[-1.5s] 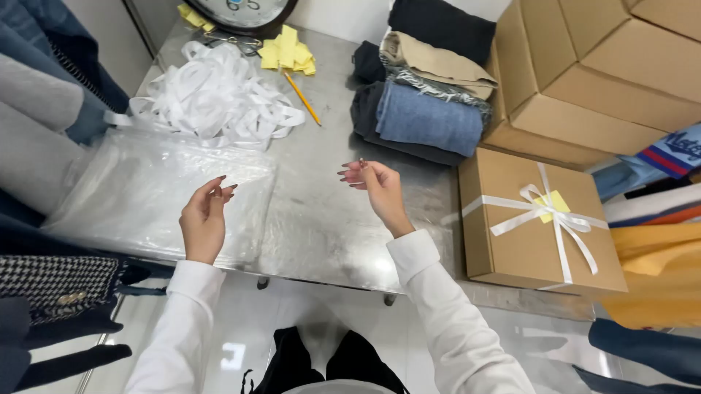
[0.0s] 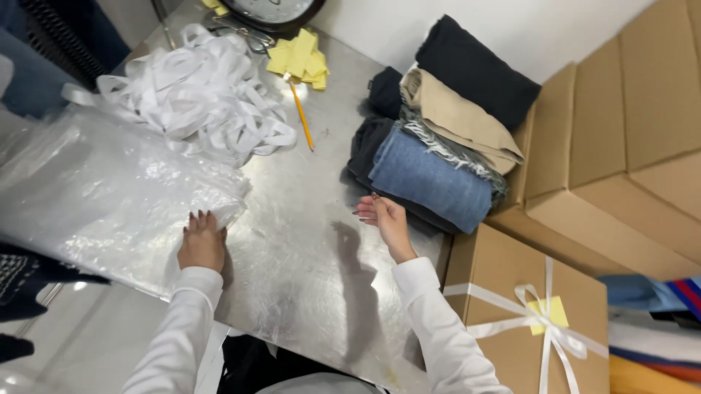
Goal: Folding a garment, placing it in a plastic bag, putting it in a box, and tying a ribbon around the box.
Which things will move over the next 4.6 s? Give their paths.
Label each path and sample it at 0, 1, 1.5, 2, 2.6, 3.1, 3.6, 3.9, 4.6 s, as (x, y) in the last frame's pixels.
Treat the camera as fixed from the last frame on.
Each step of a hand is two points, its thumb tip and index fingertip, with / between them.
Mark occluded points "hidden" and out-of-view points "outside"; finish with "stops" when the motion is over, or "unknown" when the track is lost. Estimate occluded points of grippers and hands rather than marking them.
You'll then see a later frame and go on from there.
clear plastic zip bag: (115, 197) (83, 228) (66, 181) (361, 208) (364, 286) (284, 297) (281, 264) stops
left hand: (223, 230)/(210, 212) (180, 286)/(163, 263) (124, 237)/(134, 226) (267, 201)/(304, 206) (236, 213)/(271, 210) (182, 223)/(181, 218) (190, 185)/(185, 157) (196, 200)/(191, 182) (272, 281)/(268, 232)
right hand: (374, 195)/(363, 198) (163, 207)/(169, 207) (211, 167)/(212, 154) (488, 261)/(481, 254) (534, 330)/(530, 321) (432, 318)/(431, 314) (400, 313)/(401, 327) (377, 330)/(386, 318) (371, 333)/(371, 315)

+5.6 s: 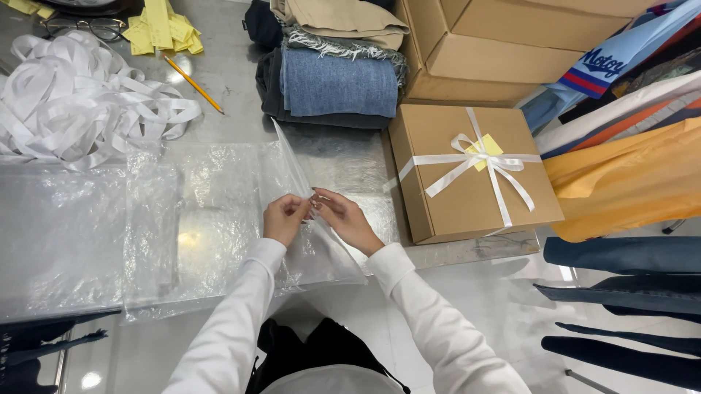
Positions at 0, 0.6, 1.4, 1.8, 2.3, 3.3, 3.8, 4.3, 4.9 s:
clear plastic zip bag: (230, 224) (229, 224) (242, 223) (259, 230) (233, 225) stops
folded black garment: outside outside outside outside outside outside (285, 22) (320, 179) (394, 220)
left hand: (311, 204)/(311, 206) (319, 218)/(314, 214) (258, 197)/(252, 204) (325, 179)/(320, 185) (313, 27)/(316, 23) (349, 18)/(333, 2) (283, 45)/(286, 40) (293, 149)/(310, 159) (358, 182)/(350, 187)
right hand: (316, 203)/(314, 187) (302, 205)/(301, 201) (345, 206)/(353, 202) (369, 145)/(369, 134) outside outside (304, 78)/outside (342, 147)/(331, 146) (408, 201)/(399, 208)

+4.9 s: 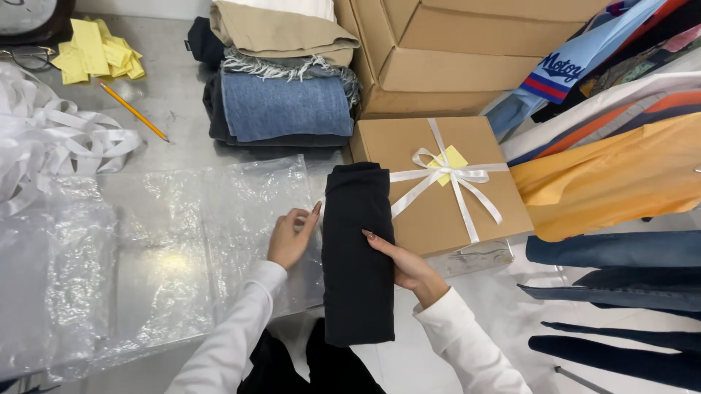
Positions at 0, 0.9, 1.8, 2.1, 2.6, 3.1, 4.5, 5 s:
clear plastic zip bag: (203, 252) (186, 252) (189, 250) (188, 252) (194, 254) (190, 245) (227, 266) (230, 269)
folded black garment: (358, 252) (395, 240) (364, 255) (334, 267) (322, 283) (213, 250) (85, 306) (43, 324)
left hand: (317, 213)/(311, 218) (328, 234)/(311, 220) (295, 224)/(290, 229) (288, 251)/(282, 243) (295, 252)/(282, 255) (320, 274)/(306, 274) (152, 355)/(170, 353) (178, 366)/(194, 372)
right hand: (370, 231)/(365, 234) (395, 219)/(395, 220) (380, 225)/(369, 225) (333, 237)/(330, 238) (294, 268)/(309, 257) (192, 227)/(208, 231) (115, 273)/(115, 270) (87, 291)/(95, 284)

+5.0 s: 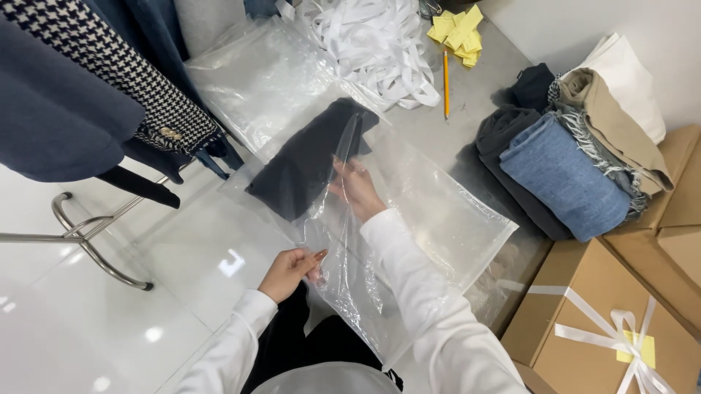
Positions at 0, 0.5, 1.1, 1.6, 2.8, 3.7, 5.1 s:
clear plastic zip bag: (361, 224) (361, 221) (360, 215) (340, 212) (402, 186) (439, 232) (411, 232)
folded black garment: (310, 156) (312, 157) (312, 157) (312, 157) (389, 172) (443, 213) (419, 217)
left hand: (319, 255)/(318, 267) (325, 261)/(322, 252) (313, 233)/(320, 247) (303, 244)/(314, 244) (282, 123)/(283, 134) (346, 205)/(348, 208) (368, 172)/(359, 177)
right hand: (333, 160)/(335, 159) (416, 174)/(402, 173) (511, 194)/(502, 197) (408, 141)/(405, 140) (536, 138)/(523, 150) (499, 288)/(502, 307) (480, 235)/(469, 242)

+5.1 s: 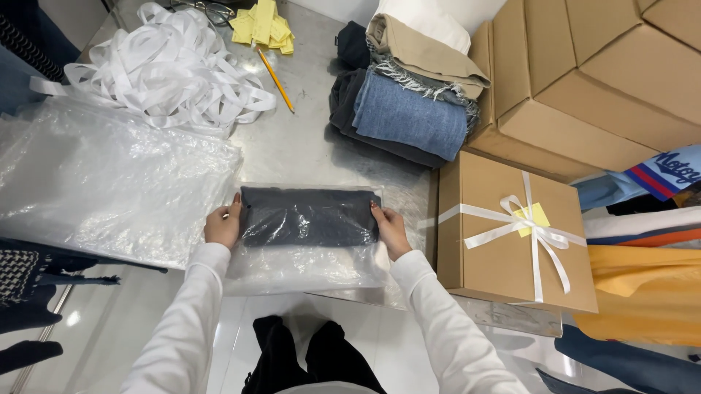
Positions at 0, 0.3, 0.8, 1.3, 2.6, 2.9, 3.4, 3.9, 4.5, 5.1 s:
clear plastic zip bag: (307, 235) (259, 212) (147, 196) (153, 203) stops
folded black garment: (308, 217) (263, 190) (143, 178) (148, 173) stops
plain brown cardboard box: hidden hidden hidden hidden outside outside outside outside (353, 108) (377, 237)
left hand: (240, 201)/(237, 209) (179, 174)/(182, 181) (38, 172)/(49, 181) (164, 123)/(163, 105) outside outside outside outside (135, 111)/(165, 94) (257, 209)/(261, 203)
right hand: (369, 202)/(366, 211) (336, 174)/(333, 178) (226, 164)/(226, 153) (334, 171)/(331, 165) outside outside outside outside (427, 225)/(475, 185) (456, 322)/(521, 291)

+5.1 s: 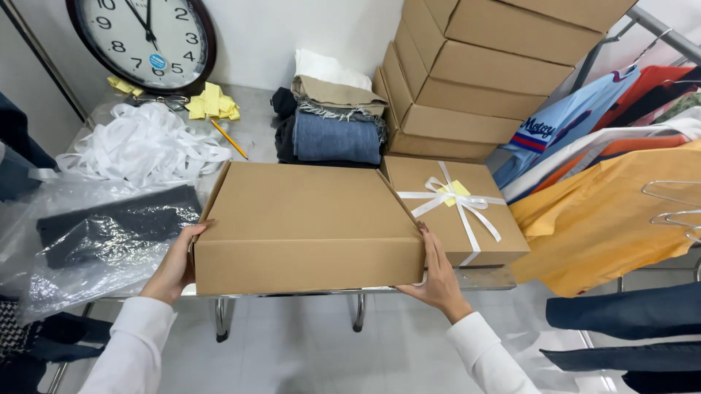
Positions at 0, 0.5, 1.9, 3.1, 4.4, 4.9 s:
clear plastic zip bag: (121, 241) (121, 241) (121, 241) (121, 241) (126, 243) (193, 214)
folded black garment: (118, 224) (118, 224) (118, 224) (118, 224) (121, 224) (200, 192)
plain brown cardboard box: (309, 224) (313, 230) (303, 208) (317, 200) stops
left hand: (206, 221)/(213, 225) (218, 218)/(223, 213) (240, 166)/(222, 130) (97, 219)/(80, 201) (52, 234)/(42, 251) (125, 187)/(124, 194)
right hand: (394, 280)/(425, 232) (422, 269)/(418, 239) (425, 153)/(438, 138) (299, 151)/(317, 121) (206, 205)/(206, 216) (296, 190)/(290, 205)

